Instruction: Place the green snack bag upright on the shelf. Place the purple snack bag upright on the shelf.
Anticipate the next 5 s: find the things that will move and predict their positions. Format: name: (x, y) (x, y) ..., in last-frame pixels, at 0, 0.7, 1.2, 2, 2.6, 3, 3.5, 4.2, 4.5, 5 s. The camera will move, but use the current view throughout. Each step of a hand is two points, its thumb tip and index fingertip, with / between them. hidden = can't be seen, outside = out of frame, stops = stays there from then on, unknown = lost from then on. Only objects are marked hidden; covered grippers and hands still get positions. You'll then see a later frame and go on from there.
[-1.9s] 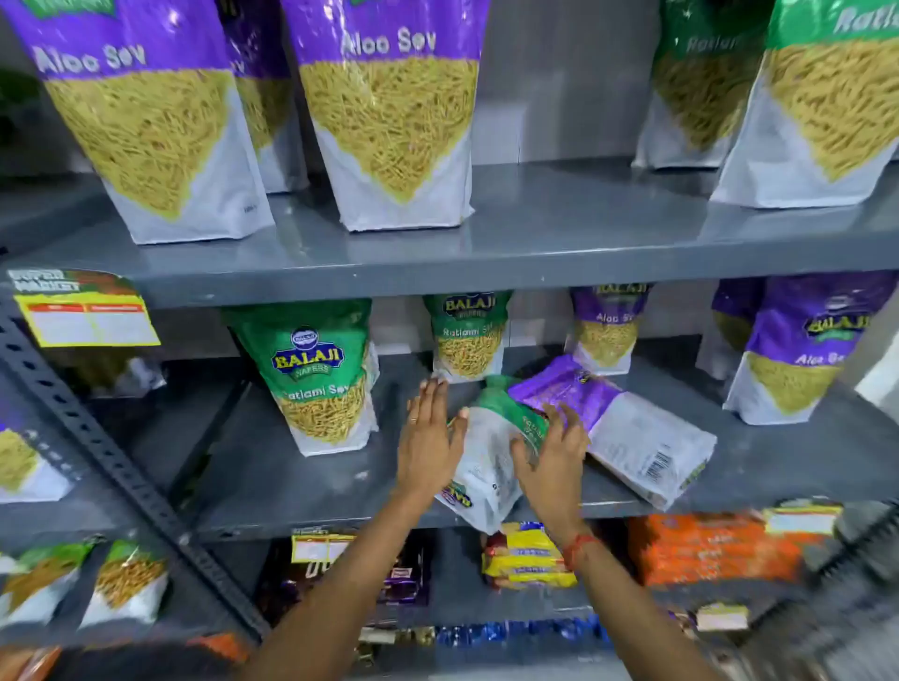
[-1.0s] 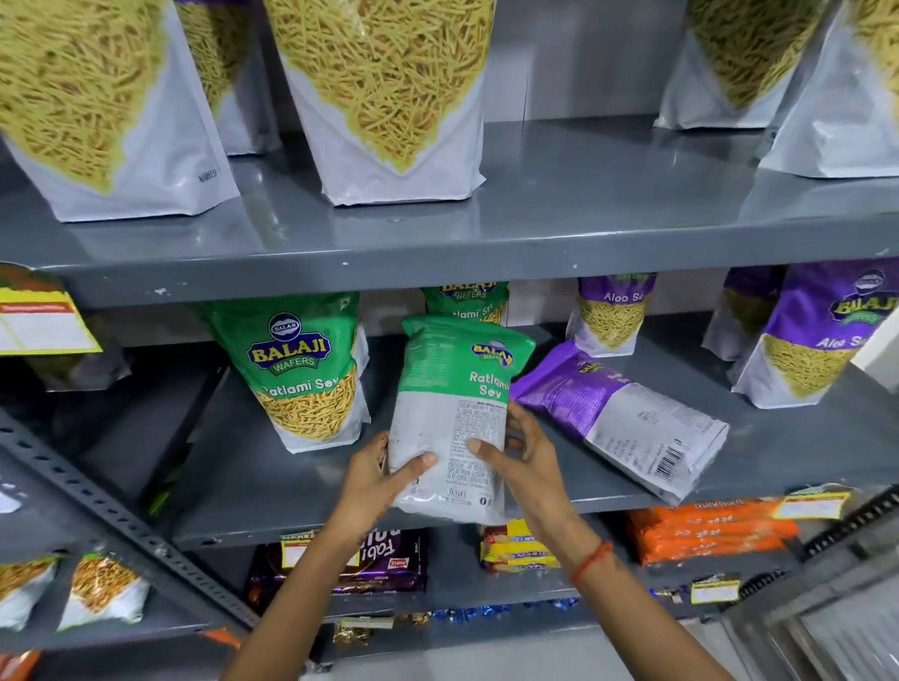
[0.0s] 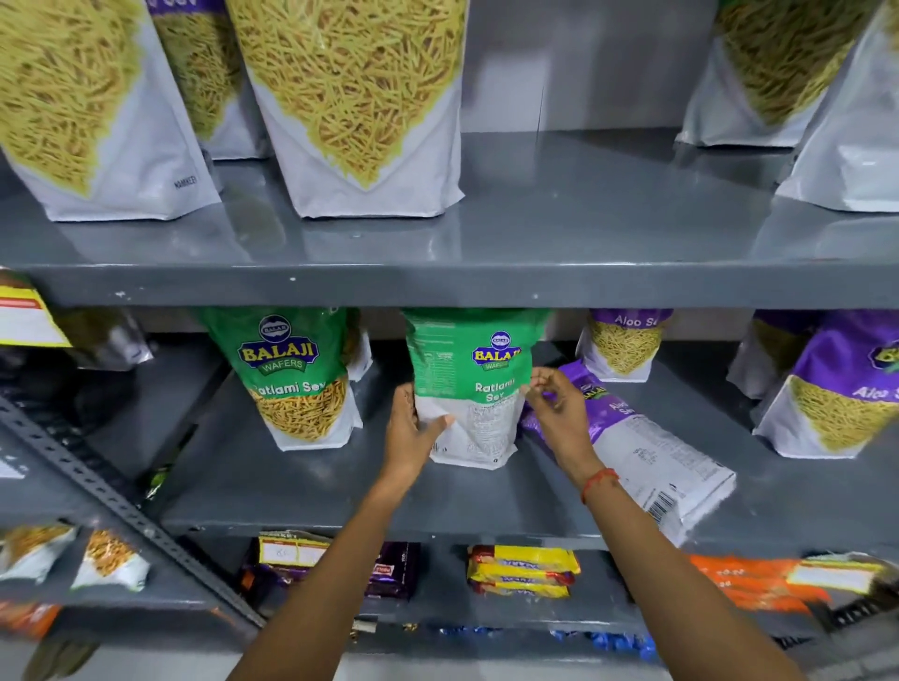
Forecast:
purple Balaji Aloo Sev bag: (639, 452) (639, 452) (639, 452) (639, 452) (671, 458) (690, 431) (693, 381) (689, 380) (681, 388) (671, 385)
left hand: (450, 420)/(429, 390) (487, 444)/(439, 419) (421, 426)/(419, 409) (436, 445)/(403, 435) (641, 455)/(623, 468) (655, 473)/(640, 457) (644, 407)/(621, 380) (722, 430)/(649, 407) (677, 427)/(644, 412) (650, 442)/(629, 409)
right hand: (523, 391)/(522, 377) (512, 465)/(493, 430) (488, 436)/(486, 380) (525, 398)/(546, 371) (660, 435)/(665, 453) (686, 444)/(681, 437) (680, 423)/(693, 393) (682, 428)/(678, 397) (695, 429)/(687, 409) (686, 456)/(689, 405)

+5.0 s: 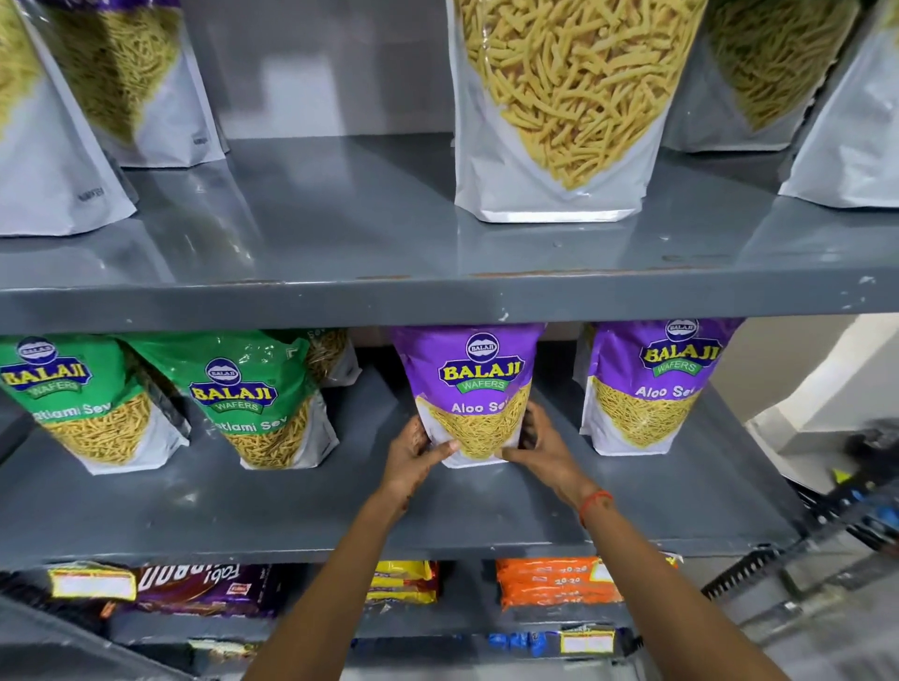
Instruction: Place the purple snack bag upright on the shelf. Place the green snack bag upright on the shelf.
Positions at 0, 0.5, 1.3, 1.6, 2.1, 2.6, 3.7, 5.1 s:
green Balaji Ratlami Sev bag: (246, 397) (246, 397) (246, 397) (246, 397) (246, 397) (246, 397) (246, 397) (289, 388)
purple Balaji Aloo Sev bag: (473, 390) (469, 385) (475, 380) (475, 380) (475, 380) (475, 380) (487, 433) (515, 443)
purple Balaji Aloo Sev bag: (655, 385) (655, 385) (640, 374) (649, 380) (675, 422) (696, 450) stops
left hand: (456, 448)/(446, 415) (456, 446)/(437, 407) (635, 440)/(581, 387) (651, 477)/(612, 436) (672, 527)/(630, 477) (676, 494)/(604, 432) (469, 526)/(438, 478) (257, 469)/(251, 434)
right hand: (499, 460)/(512, 408) (490, 458)/(506, 407) (660, 419)/(711, 391) (675, 462)/(682, 426) (700, 519)/(712, 470) (795, 507)/(791, 467) (496, 515)/(516, 474) (288, 463)/(320, 415)

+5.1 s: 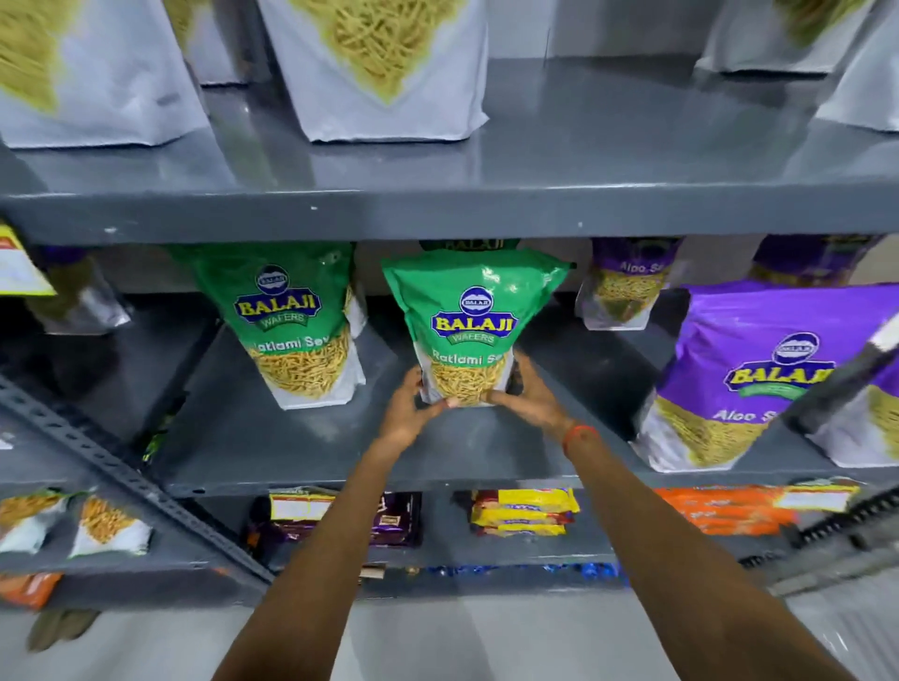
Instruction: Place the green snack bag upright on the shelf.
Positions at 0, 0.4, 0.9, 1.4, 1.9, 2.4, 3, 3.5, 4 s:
green Balaji Ratlami Sev bag: (471, 327) (489, 380) (489, 387) (491, 384) (498, 389) stops
green Balaji Ratlami Sev bag: (285, 324) (285, 324) (285, 324) (285, 324) (285, 324) (285, 324) (280, 348) (267, 370) (267, 372)
left hand: (457, 404)/(435, 372) (472, 462)/(445, 421) (477, 478)/(446, 426) (480, 472)/(447, 419) (477, 453)/(415, 396) (279, 404)/(223, 390) (262, 437)/(263, 417) (248, 459)/(253, 433) (248, 463)/(250, 437)
right hand: (484, 399)/(500, 354) (504, 455)/(520, 402) (514, 448)/(527, 403) (599, 360)/(591, 353) (575, 438)/(574, 415) (322, 391)/(339, 362) (293, 423)/(327, 390) (289, 455)/(325, 416) (288, 459)/(329, 422)

